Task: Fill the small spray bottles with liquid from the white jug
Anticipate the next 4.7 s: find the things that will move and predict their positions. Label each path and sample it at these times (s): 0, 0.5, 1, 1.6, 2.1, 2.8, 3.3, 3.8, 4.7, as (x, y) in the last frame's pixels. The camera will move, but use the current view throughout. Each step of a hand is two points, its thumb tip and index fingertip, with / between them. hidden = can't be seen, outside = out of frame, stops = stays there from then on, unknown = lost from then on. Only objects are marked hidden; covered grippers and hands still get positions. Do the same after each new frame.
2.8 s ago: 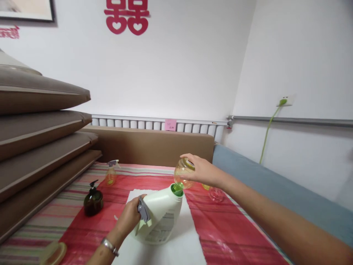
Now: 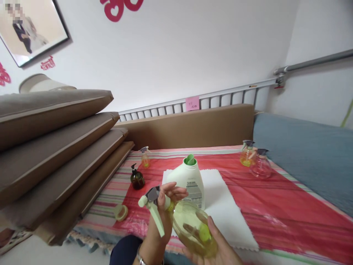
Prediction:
yellow-green translucent spray bottle: (194, 228) (192, 233) (195, 233) (200, 232) (200, 241) (190, 231) (191, 236) (191, 236) (192, 243)
gray spray head with pale green trigger: (153, 197) (147, 193) (148, 193) (149, 194) (158, 198) (149, 198) (154, 196) (152, 195) (156, 195)
left hand: (161, 189)/(173, 184) (156, 186)/(173, 186) (160, 185)/(177, 188) (163, 186)/(180, 191) (177, 194)/(183, 209) (167, 191)/(172, 208) (170, 191)/(174, 208) (170, 191)/(175, 208) (174, 193)/(178, 210)
right hand: (204, 215)/(191, 211) (204, 236)/(188, 213) unknown

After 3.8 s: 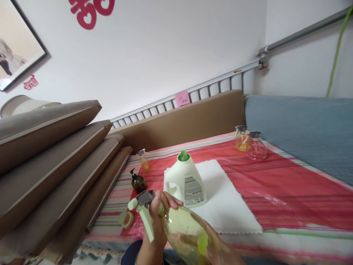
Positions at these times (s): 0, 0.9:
right hand: (213, 233)/(183, 217) (206, 219)/(179, 224)

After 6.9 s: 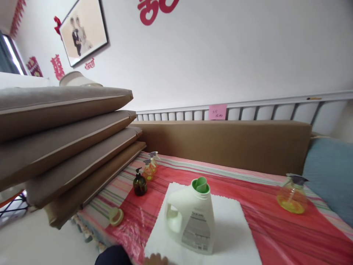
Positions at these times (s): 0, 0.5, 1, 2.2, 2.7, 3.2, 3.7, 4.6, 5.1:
gray spray head with pink trigger: hidden hidden outside hidden outside outside outside (110, 248) (148, 201)

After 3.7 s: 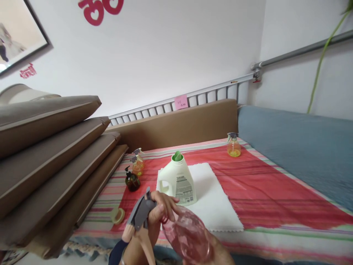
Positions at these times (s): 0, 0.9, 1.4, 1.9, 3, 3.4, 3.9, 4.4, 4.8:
white detergent jug with green spout: (178, 181) (178, 181) (178, 181) (183, 182) (191, 181) (192, 181) (191, 180) (190, 180) (188, 180)
pink translucent spray bottle: (186, 235) (194, 228) (217, 206) (238, 185) (234, 153) (233, 151) (231, 148) (229, 145) (221, 142)
gray spray head with pink trigger: (141, 214) (125, 202) (143, 182) (168, 181) (178, 180) (178, 180) (178, 180) (177, 180) (175, 180)
left hand: (162, 204)/(163, 212) (147, 192)/(147, 200) (154, 176)/(157, 174) (167, 180)/(168, 167) (172, 178)/(178, 165) (172, 178)/(178, 165) (172, 178)/(178, 165) stops
right hand: (203, 229)/(184, 222) (204, 217)/(187, 219) unknown

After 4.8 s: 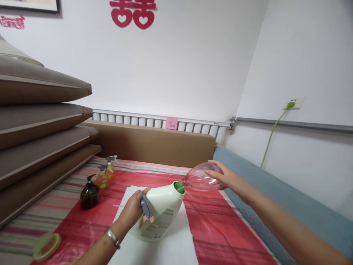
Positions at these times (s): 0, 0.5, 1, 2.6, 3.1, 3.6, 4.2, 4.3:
white detergent jug with green spout: (161, 211) (152, 212) (143, 213) (148, 208) stops
pink translucent spray bottle: (204, 177) (180, 167) (164, 164) (187, 191) (157, 263) (154, 264) outside outside
gray spray head with pink trigger: (146, 207) (139, 209) (130, 211) (97, 194) (48, 214) (79, 222) (86, 236) (86, 236)
right hand: (206, 168)/(207, 161) (177, 167)/(181, 150) (159, 167)/(162, 149) (198, 186)/(194, 178) (173, 249)/(168, 238) (171, 249)/(161, 235) (167, 259)/(160, 236) (166, 258)/(160, 236)

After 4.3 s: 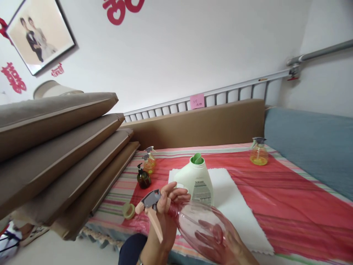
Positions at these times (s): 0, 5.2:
gray spray head with pink trigger: (151, 201) (164, 183)
right hand: (223, 222)/(212, 207) (223, 250)/(222, 213)

